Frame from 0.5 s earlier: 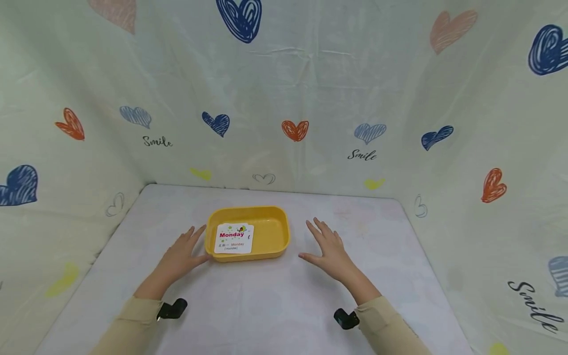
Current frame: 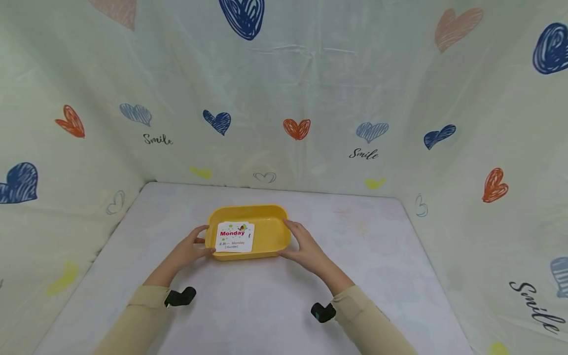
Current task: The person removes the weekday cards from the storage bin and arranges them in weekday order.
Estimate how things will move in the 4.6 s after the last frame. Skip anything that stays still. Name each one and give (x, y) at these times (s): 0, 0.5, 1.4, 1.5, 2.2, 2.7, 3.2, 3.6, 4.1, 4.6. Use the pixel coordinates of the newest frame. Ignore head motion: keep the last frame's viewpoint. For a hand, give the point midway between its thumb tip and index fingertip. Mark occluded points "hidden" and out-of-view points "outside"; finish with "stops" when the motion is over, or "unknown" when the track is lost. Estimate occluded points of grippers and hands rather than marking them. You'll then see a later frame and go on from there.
right hand: (276, 237) (258, 234) (246, 232) (246, 232) (240, 235) (240, 234) (242, 234) (245, 231) (248, 230) (250, 227)

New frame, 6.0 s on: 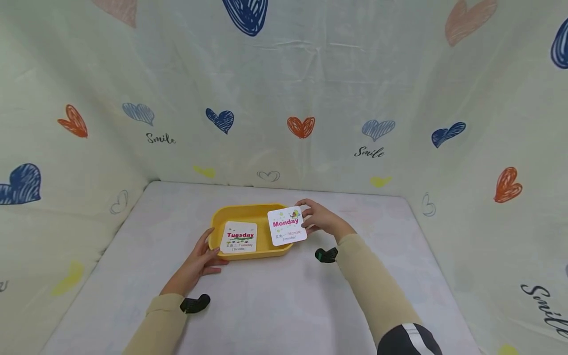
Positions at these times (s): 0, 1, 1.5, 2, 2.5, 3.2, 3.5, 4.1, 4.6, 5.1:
white Monday card: (287, 225) (311, 221) (312, 224) stops
right hand: (295, 217) (323, 216) (323, 218) (325, 219) (326, 219) (300, 211) (286, 213) (261, 224) (252, 231) (249, 235)

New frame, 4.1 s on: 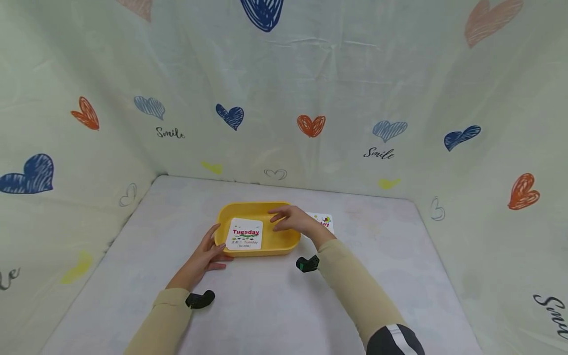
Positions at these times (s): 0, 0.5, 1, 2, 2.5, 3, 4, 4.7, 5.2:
white Tuesday card: (245, 234) (245, 234) (245, 234) (245, 234) (249, 235) (250, 237) (251, 237) (251, 235) (255, 227)
right hand: (267, 222) (258, 229) (255, 232) (256, 232) (259, 230) (260, 232) (260, 232) (263, 229) (267, 217)

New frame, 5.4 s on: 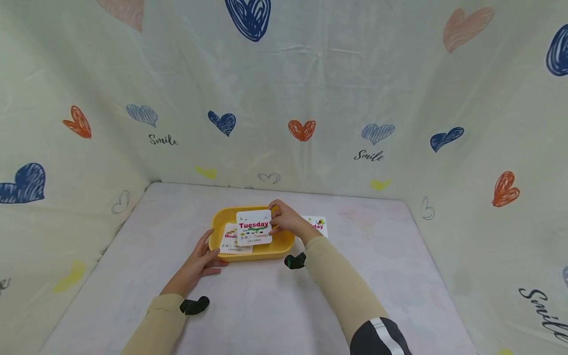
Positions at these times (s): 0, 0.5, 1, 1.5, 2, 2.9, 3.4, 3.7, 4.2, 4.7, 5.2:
white Tuesday card: (254, 228) (267, 222) (285, 215) (304, 220) (320, 228) (339, 232) (344, 231) stops
right hand: (265, 216) (279, 210) (299, 205) (318, 212) (330, 221) (345, 229) (351, 229) stops

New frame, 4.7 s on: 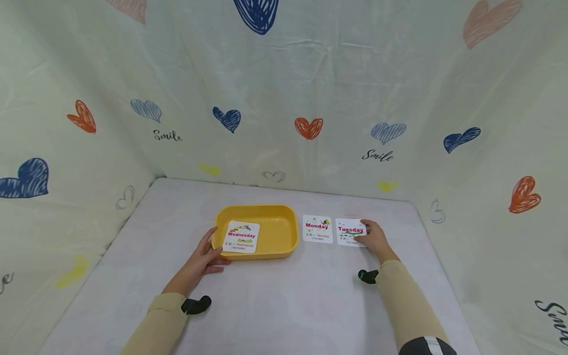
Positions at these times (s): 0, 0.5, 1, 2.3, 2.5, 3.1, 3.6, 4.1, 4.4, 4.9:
right hand: (359, 231) (360, 231) (360, 232) (313, 221) (302, 220) (270, 224) (258, 227) (250, 230) stops

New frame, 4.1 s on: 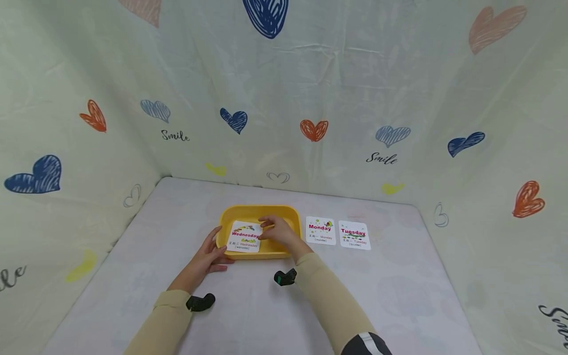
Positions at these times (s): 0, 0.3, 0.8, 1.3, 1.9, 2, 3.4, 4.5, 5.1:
white Wednesday card: (244, 237) (245, 236) (245, 237) (245, 237) (247, 236) (247, 236) (250, 236) (270, 222) (288, 229)
right hand: (254, 230) (253, 230) (253, 232) (254, 234) (256, 233) (257, 233) (258, 227) (281, 211) (298, 216)

